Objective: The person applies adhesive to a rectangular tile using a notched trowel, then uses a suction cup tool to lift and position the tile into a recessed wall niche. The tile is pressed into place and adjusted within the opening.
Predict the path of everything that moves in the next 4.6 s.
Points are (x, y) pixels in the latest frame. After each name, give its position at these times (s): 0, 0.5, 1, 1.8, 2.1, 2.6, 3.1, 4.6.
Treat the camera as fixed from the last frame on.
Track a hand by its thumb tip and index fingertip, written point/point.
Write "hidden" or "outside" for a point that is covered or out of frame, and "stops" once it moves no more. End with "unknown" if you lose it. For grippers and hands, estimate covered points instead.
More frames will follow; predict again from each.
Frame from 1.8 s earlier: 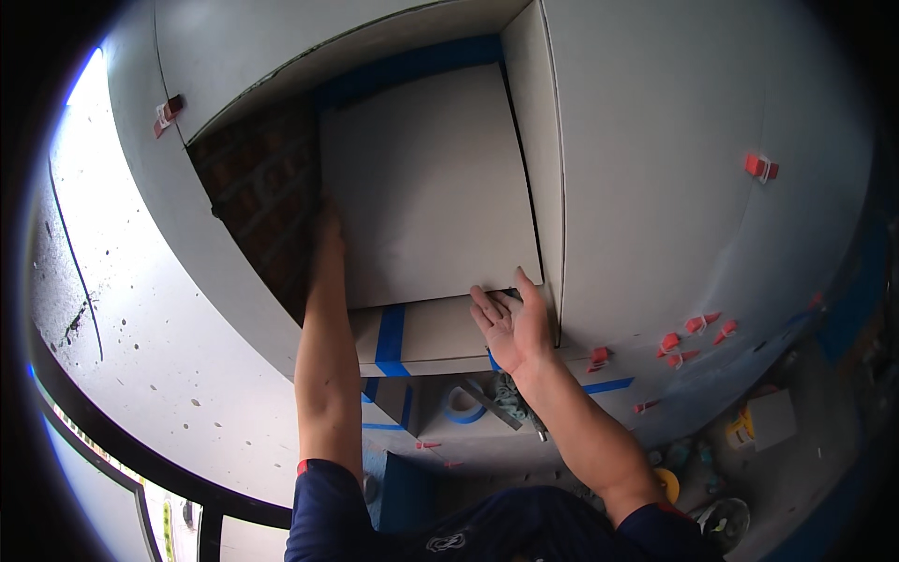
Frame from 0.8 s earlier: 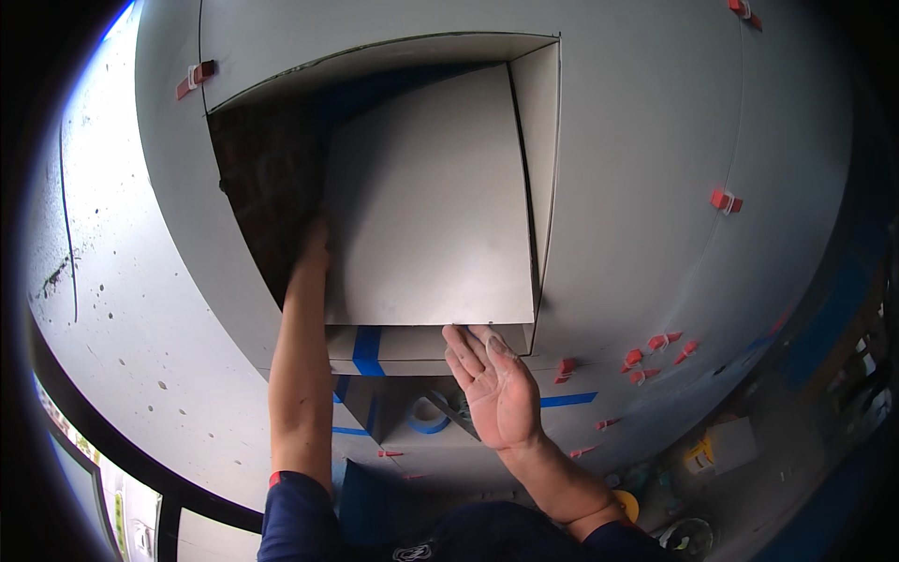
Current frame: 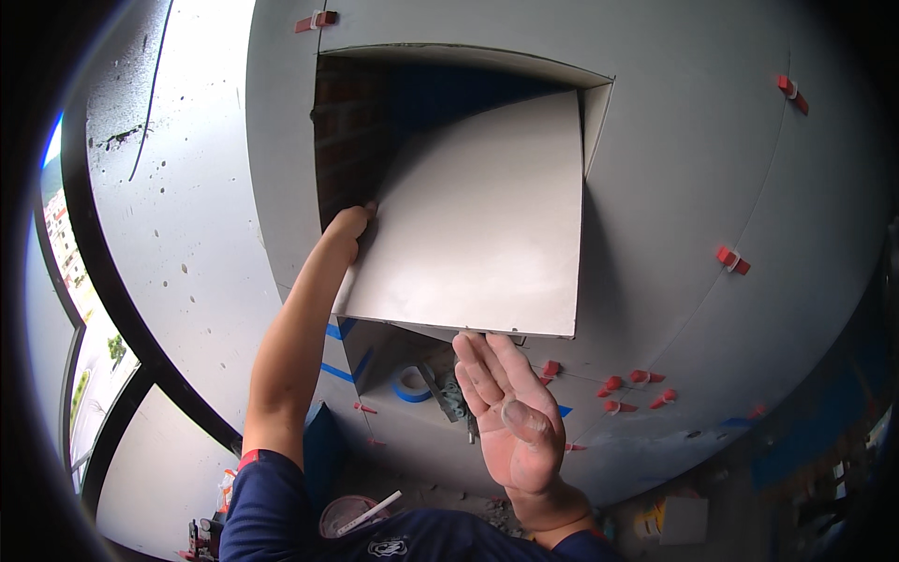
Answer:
large grey tile with ribbed back: (475, 225) (464, 293) (508, 369) (538, 471) (529, 524) (549, 526) (548, 534) (588, 513)
trowel with green handle: outside outside outside outside outside (666, 553) outside outside
left hand: (374, 202)/(376, 219) (355, 258)/(359, 279) (377, 363)/(391, 363) (490, 432)/(476, 437) (534, 490)/(522, 488) (537, 508)/(532, 509) (543, 518)/(539, 516) (596, 488)/(589, 494)
right hand: (511, 406)/(485, 334) (510, 545)/(462, 449) outside/(555, 548) (536, 530)/(528, 522) (516, 557)/(494, 555) outside outside outside

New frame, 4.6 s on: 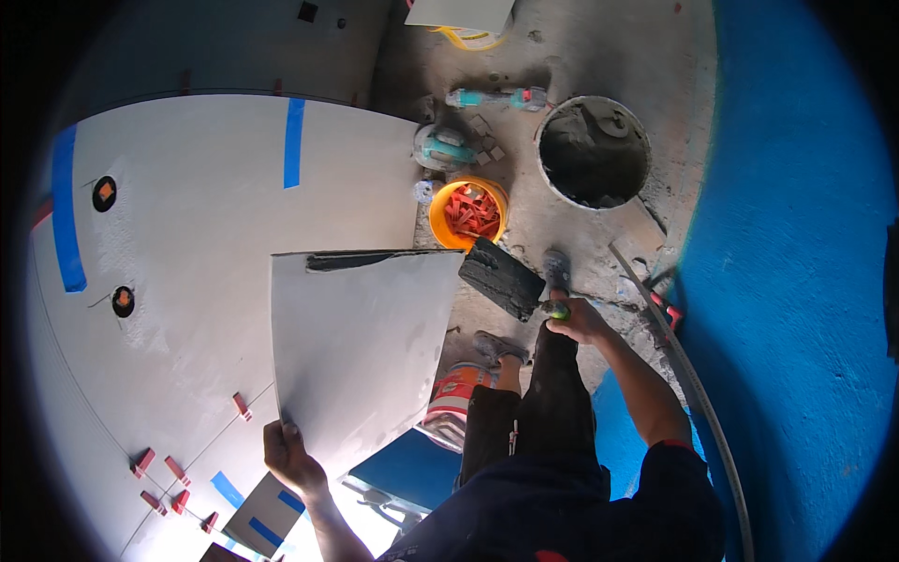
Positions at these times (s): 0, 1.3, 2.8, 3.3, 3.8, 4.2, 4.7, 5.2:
large grey tile with ribbed back: (358, 351) (362, 399) (487, 227) (480, 203) (473, 209) stops
trowel with green handle: (513, 285) (613, 180) (600, 204) (600, 204) (607, 178) (614, 114) (602, 108) (610, 130)
left hand: (284, 425)/(295, 432) (322, 452)/(323, 455) (493, 308)/(490, 286) (517, 261)/(510, 248) (475, 224)/(454, 216) stops
right hand: (550, 326)/(552, 315) (608, 250)/(613, 240) (523, 267)/(510, 251) (555, 238)/(567, 229) (629, 195)/(647, 183) (627, 122)/(634, 118) (627, 130)/(634, 122) (612, 135)/(635, 128)

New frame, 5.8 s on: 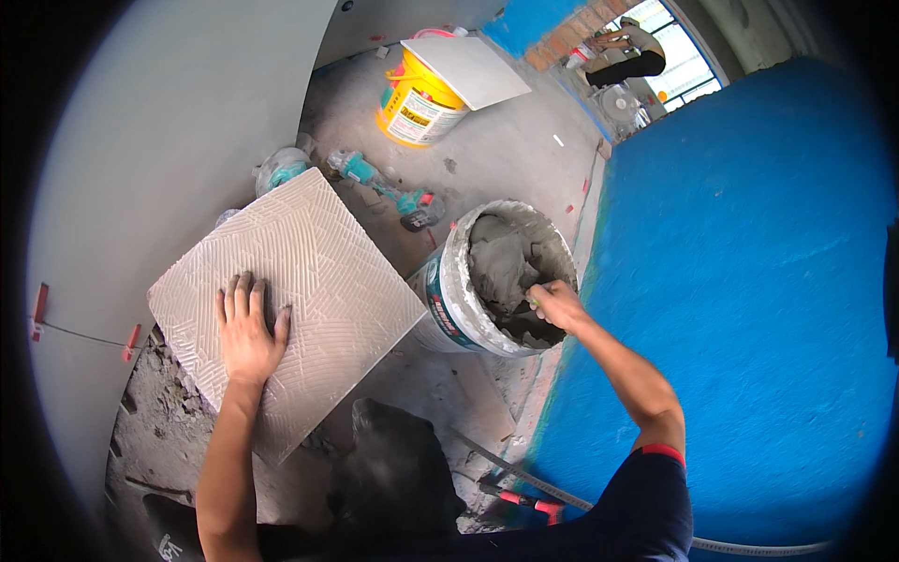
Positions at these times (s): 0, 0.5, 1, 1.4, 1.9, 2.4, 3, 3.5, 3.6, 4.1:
trowel with green handle: (523, 288) (553, 284) (383, 283) (480, 199) (561, 232) (572, 325) (577, 245) (553, 308) (553, 311) (534, 311)
left hand: (281, 314)/(257, 282) (266, 313)/(252, 283) (197, 301)/(199, 288) (186, 301)/(186, 292) (160, 312)/(138, 318) (118, 314)/(115, 320) (136, 310)/(128, 317) (131, 314)/(128, 318) (131, 314)/(128, 318) (128, 307)/(133, 320)
right hand: (531, 290)/(536, 307) (591, 300)/(588, 316) (417, 315)/(440, 303) (514, 285)/(522, 285) (578, 252)/(593, 250) (583, 317)/(602, 318) (596, 255)/(608, 247) (570, 307)/(595, 311) (569, 310)/(593, 317) (560, 314)/(571, 331)

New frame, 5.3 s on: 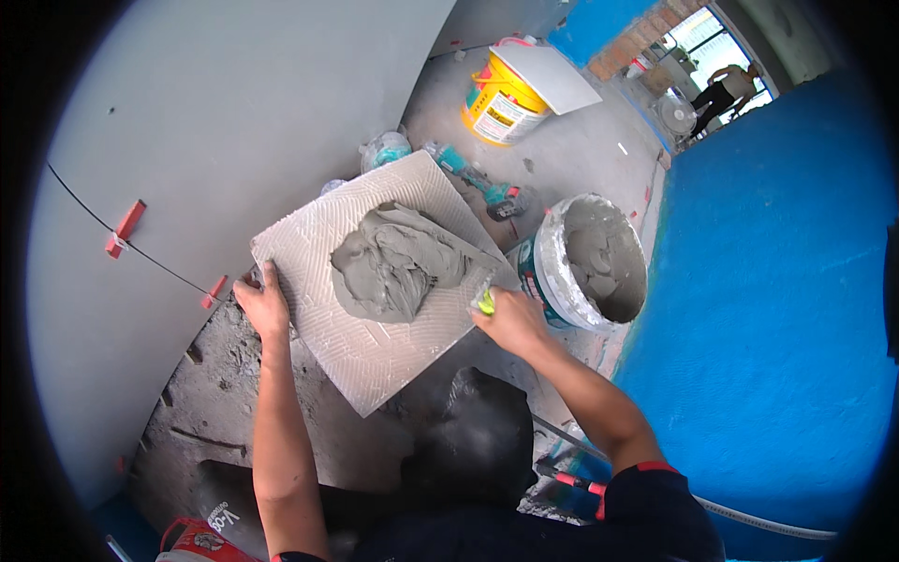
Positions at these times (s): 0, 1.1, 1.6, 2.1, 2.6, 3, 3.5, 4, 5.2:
trowel with green handle: (457, 264) (640, 307) (611, 290) (627, 239) (585, 287) (585, 277) (609, 254) (521, 185) (612, 241)
left hand: (269, 262)/(253, 276) (251, 271)/(226, 279) (251, 281)/(226, 285) (244, 270)/(220, 274) (244, 272)/(221, 281) (247, 270)/(224, 280) (251, 272)/(224, 278) (269, 264)/(236, 272) (251, 271)/(234, 280)
right hand: (475, 313)/(498, 306) (648, 296)/(666, 305) (620, 274)/(626, 291) (642, 252)/(655, 251) (599, 290)/(604, 306) (605, 282)/(608, 299) (644, 267)/(642, 280) (545, 262)/(566, 256) (620, 261)/(626, 258)

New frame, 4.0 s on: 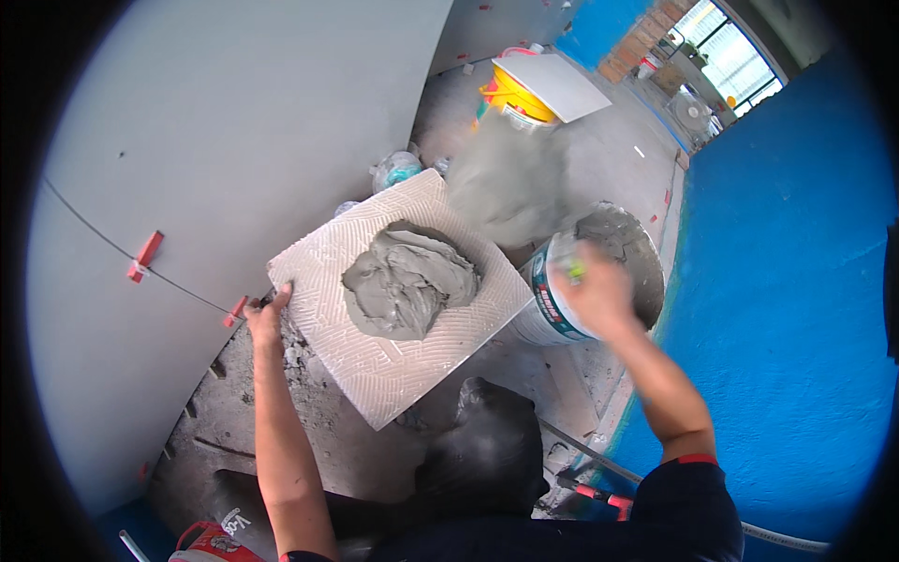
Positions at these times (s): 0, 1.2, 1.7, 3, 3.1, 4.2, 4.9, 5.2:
trowel with green handle: (523, 200) (628, 248) (616, 291) (445, 282) (440, 287) (490, 294) (506, 297) (512, 346)
left hand: (289, 286)/(259, 294) (271, 294)/(257, 302) (271, 298)/(254, 302) (306, 296)/(286, 303) (307, 296)/(287, 304) (304, 294)/(297, 320) (296, 293)/(293, 317) (297, 296)/(292, 319)
right hand: (551, 275)/(574, 268) (637, 268)/(644, 264) (617, 286)/(626, 297) (483, 337)/(510, 321) (475, 344)/(502, 327) (520, 284)/(534, 328) (540, 326)/(566, 322) (539, 387)/(540, 396)

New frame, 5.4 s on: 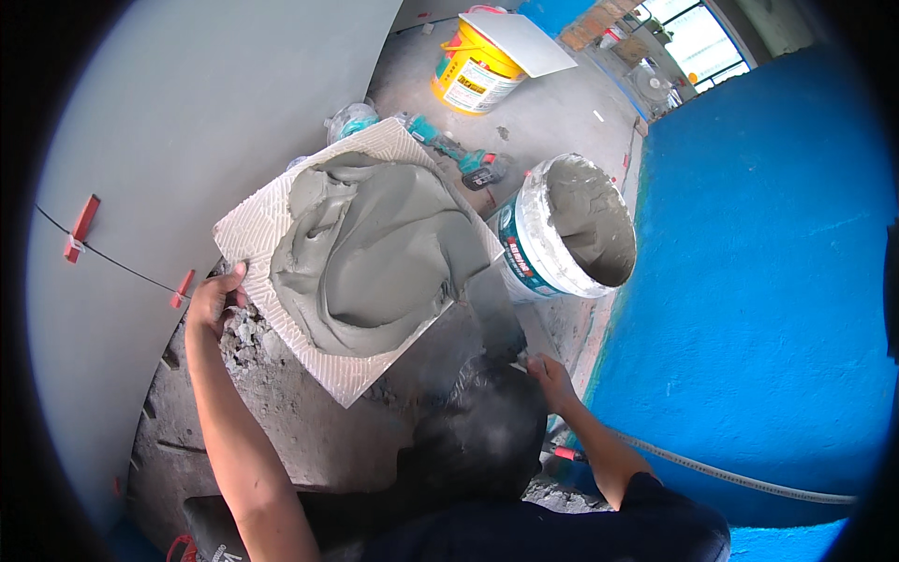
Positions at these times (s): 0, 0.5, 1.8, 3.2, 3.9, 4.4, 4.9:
trowel with green handle: (492, 309) (456, 316) (373, 349) (260, 294) (383, 208) (430, 240) (455, 170)
left hand: (241, 262)/(237, 289) (237, 264)/(233, 291) (254, 253)/(247, 284) (49, 241)/(78, 286) (105, 211)/(113, 258) (165, 203)/(166, 235) (190, 217)/(183, 241)
right hand: (528, 355)/(527, 368) (495, 361)/(478, 367) (439, 377)/(459, 343) (282, 312)/(338, 306) (434, 246)/(466, 227) (487, 257)/(506, 265) (480, 193)/(497, 196)

